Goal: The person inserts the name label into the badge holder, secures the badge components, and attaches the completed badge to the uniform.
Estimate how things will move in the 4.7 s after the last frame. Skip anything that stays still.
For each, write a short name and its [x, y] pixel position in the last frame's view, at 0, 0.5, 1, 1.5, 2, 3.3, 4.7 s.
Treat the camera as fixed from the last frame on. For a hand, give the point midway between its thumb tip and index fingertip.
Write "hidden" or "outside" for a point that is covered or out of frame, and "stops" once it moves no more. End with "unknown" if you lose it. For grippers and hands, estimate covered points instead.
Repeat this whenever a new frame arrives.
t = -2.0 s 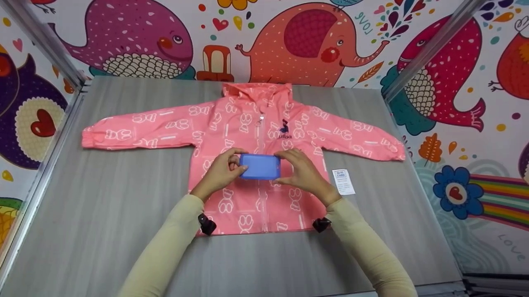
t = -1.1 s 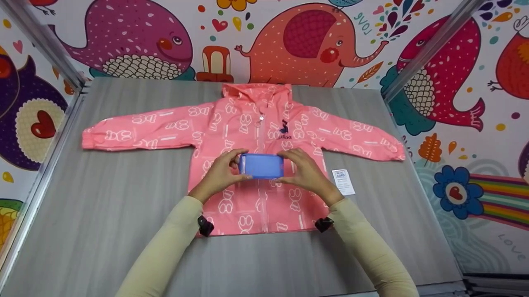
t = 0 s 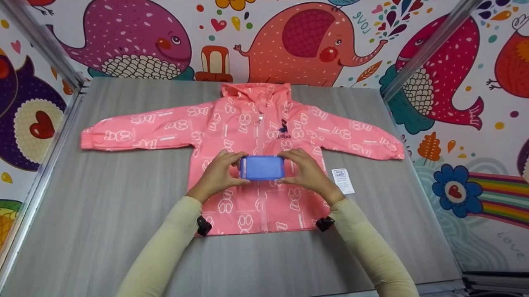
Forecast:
blue badge holder frame with clear window: [260, 167] [261, 168] [260, 168] [261, 170] [259, 171] [251, 171] [245, 168]
solid blue badge back cover: [265, 167] [267, 168] [266, 168] [267, 170] [266, 172] [273, 171] [286, 172]
left hand: [249, 172] [250, 173] [250, 173] [250, 176] [250, 177] [239, 176] [233, 174]
right hand: [278, 172] [279, 174] [279, 173] [277, 176] [278, 178] [286, 176] [297, 176]

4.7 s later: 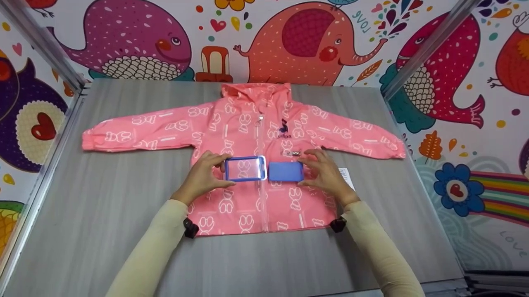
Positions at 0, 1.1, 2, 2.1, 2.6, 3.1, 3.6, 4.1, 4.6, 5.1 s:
right hand: [298, 176] [299, 177] [308, 171] [310, 170] [333, 167] [339, 173] [341, 175] [343, 175] [347, 174] [349, 173]

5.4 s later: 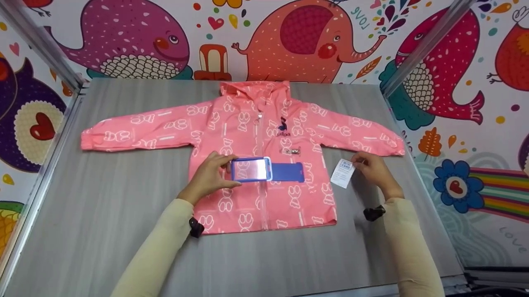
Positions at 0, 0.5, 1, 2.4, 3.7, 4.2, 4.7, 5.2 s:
white printed name label: [342, 173] [338, 162] [328, 156] [293, 161] [284, 166] [281, 166] [278, 168] [275, 168]
right hand: [354, 165] [352, 161] [344, 157] [308, 161] [298, 167] [295, 169] [292, 170] [287, 170]

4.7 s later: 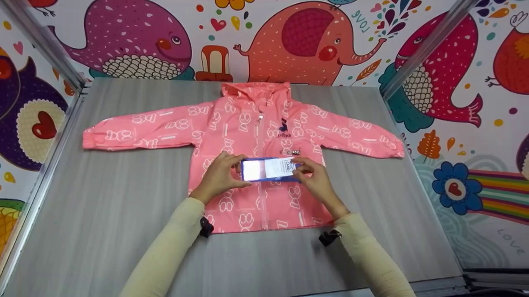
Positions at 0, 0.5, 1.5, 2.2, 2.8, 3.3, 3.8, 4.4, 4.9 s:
white printed name label: [279, 167] [276, 168] [270, 169] [269, 170] [268, 170] [266, 171] [265, 170] [259, 169] [255, 170]
right hand: [293, 170] [288, 171] [281, 172] [279, 172] [276, 172] [274, 172] [282, 166] [296, 167] [299, 174]

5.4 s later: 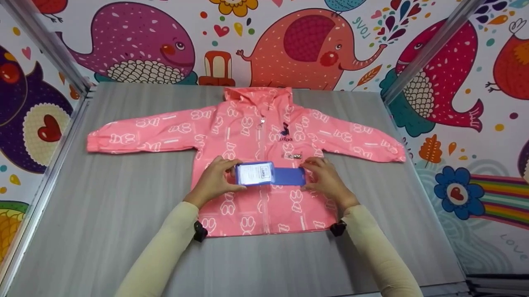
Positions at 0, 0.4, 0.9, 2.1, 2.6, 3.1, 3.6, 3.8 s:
solid blue badge back cover: [288, 177] [289, 176] [290, 176] [289, 165] [285, 169] stops

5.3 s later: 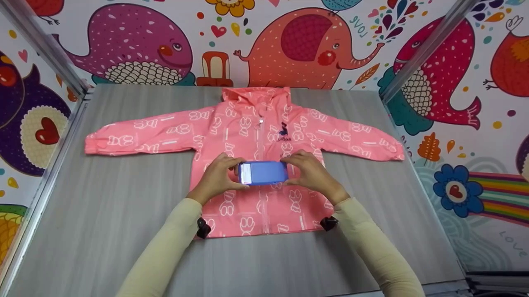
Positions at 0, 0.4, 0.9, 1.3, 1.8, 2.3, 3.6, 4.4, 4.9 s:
blue badge holder frame with clear window: [258, 172] [259, 172] [260, 171] [261, 170] [261, 170] [261, 169] [262, 165] [251, 152] [252, 154]
white printed name label: [246, 173] [246, 173] [244, 171] hidden hidden hidden hidden [251, 153] [252, 156]
right hand: [281, 177] [280, 175] [277, 174] [276, 174] [276, 175] [276, 173] [279, 162] [287, 149] [302, 154]

